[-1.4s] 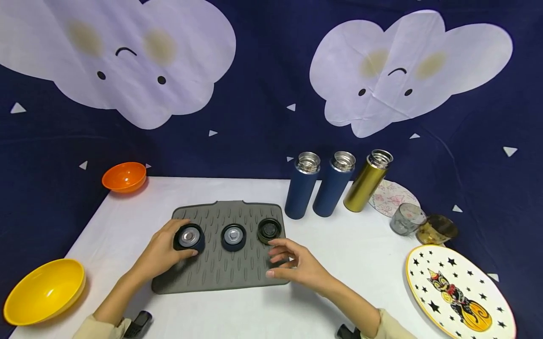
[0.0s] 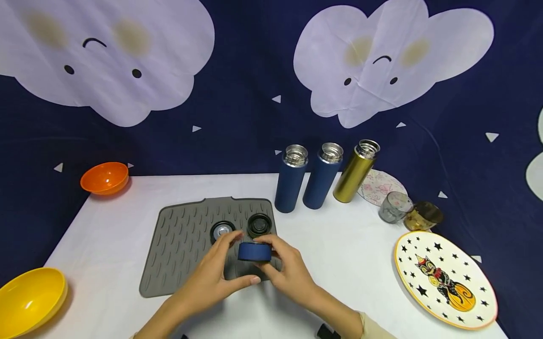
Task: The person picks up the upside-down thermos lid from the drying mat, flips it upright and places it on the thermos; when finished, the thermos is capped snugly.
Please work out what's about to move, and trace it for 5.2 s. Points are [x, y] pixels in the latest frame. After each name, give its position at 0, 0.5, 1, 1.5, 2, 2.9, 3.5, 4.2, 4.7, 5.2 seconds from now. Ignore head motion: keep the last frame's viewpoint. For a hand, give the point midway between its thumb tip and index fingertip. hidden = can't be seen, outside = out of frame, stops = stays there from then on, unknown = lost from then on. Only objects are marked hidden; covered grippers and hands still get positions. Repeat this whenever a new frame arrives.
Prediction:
blue lid with silver top: [255, 251] [255, 259] [254, 265] [252, 259] [251, 245] [294, 196] [314, 197] [316, 201] stops
blue thermos: [290, 180] [290, 180] [290, 180] [290, 180] [291, 181] [305, 230] stops
left hand: [252, 253] [257, 257] [267, 265] [263, 260] [262, 246] [303, 197] [322, 198] [317, 193] [316, 199] [319, 202]
right hand: [255, 253] [262, 257] [258, 273] [276, 234] [291, 176] [304, 224] stops

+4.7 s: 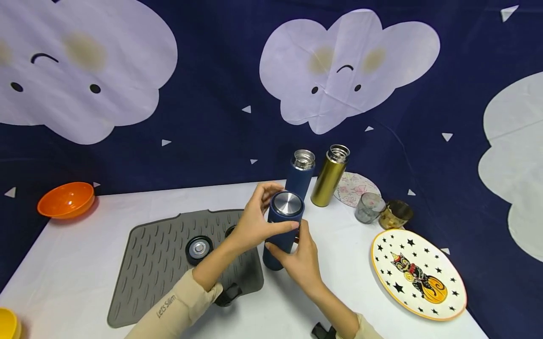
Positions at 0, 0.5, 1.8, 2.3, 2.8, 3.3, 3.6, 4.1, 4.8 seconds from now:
blue lid with silver top: [287, 207] [286, 209] [284, 211] [285, 211] [285, 210] [279, 214] [278, 214] [271, 164] [271, 159]
blue thermos: [280, 241] [279, 241] [279, 242] [277, 243] [278, 245] [275, 243] [274, 244] [266, 196] [266, 189]
left hand: [289, 205] [291, 208] [290, 209] [294, 205] [296, 209] [288, 225] [291, 221] [211, 228] [196, 245]
right hand: [278, 233] [278, 232] [278, 233] [278, 232] [277, 233] [277, 232] [275, 232] [267, 188] [269, 183]

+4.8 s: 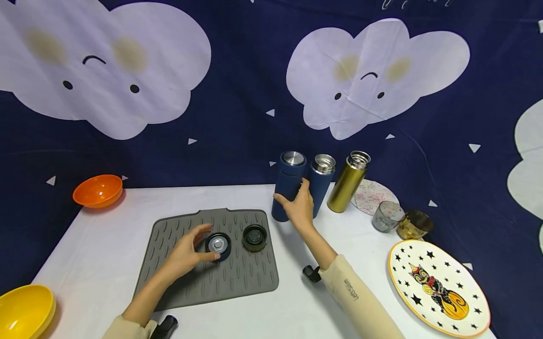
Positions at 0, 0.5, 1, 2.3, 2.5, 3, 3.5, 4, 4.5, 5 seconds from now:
blue lid with black display: [218, 246] [218, 245] [242, 254] [267, 265] [267, 268] [266, 277] [261, 268] [258, 273] [269, 244] [305, 202]
blue thermos: [319, 185] [319, 185] [319, 185] [319, 185] [319, 185] [319, 185] [319, 185] [318, 188] [319, 202] [311, 235]
left hand: [215, 241] [221, 246] [246, 256] [256, 259] [260, 264] [270, 274] [266, 269] [262, 271] [270, 243] [305, 202]
right hand: [288, 185] [283, 214] [253, 249] [264, 264] [266, 267] [264, 280] [281, 244] [320, 182] [316, 196] [304, 227]

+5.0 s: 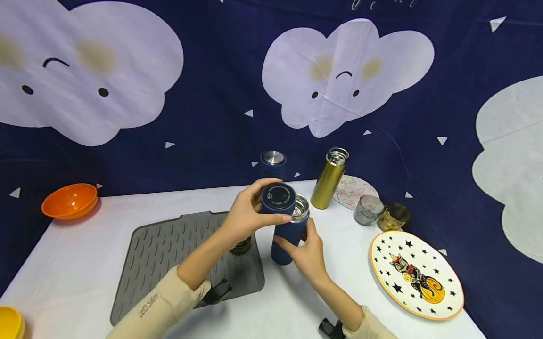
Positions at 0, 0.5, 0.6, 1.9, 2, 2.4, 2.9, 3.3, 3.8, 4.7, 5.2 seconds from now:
blue lid with black display: [278, 200] [296, 202] [296, 203] [297, 203] [296, 202] [296, 204] [296, 204] [295, 203] [295, 204] [294, 204] [292, 206]
blue thermos: [289, 233] [289, 235] [289, 236] [289, 237] [289, 234] [289, 235] [288, 238] [288, 239] [288, 245] [287, 245] [285, 237]
left hand: [285, 200] [304, 201] [303, 202] [303, 195] [300, 194] [300, 200] [302, 201] [303, 202] [304, 205] [303, 201] [296, 221]

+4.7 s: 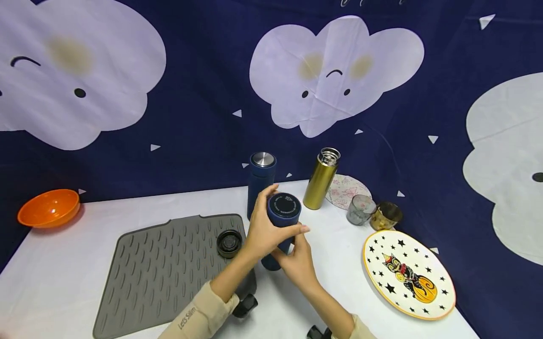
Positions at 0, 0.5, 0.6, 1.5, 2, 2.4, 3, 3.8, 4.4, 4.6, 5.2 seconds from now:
blue lid with black display: [283, 208] [280, 211] [280, 212] [297, 161] stops
gold thermos lid: [229, 243] [229, 243] [229, 243] [229, 243] [214, 251] [212, 253] [197, 271] [210, 266] [199, 291] [206, 294] [215, 295]
blue thermos: [277, 250] [275, 242] [274, 243] [288, 190] stops
left hand: [294, 204] [287, 224] [286, 225] [220, 244] [229, 244] [230, 243] [234, 258] [233, 262] [242, 256] [250, 263] [247, 267]
right hand: [277, 235] [274, 232] [275, 231] [293, 182] [296, 186] [275, 219] [242, 256] [253, 257] [256, 269] [257, 273] [281, 227]

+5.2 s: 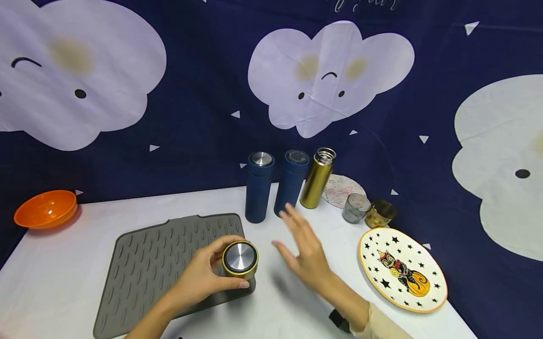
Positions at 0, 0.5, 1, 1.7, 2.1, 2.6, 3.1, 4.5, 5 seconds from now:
gold thermos lid: [240, 259] [231, 260] [234, 240] [268, 214] [290, 207] [290, 210] stops
gold thermos: [317, 179] [317, 180] [314, 201] [284, 241] [284, 244] [284, 244] [283, 245] [279, 252] [279, 253]
left hand: [248, 263] [238, 263] [241, 243] [275, 216] [297, 209] [294, 205] [295, 206] [299, 206] [300, 210]
right hand: [280, 223] [322, 169] [315, 192] [282, 230] stops

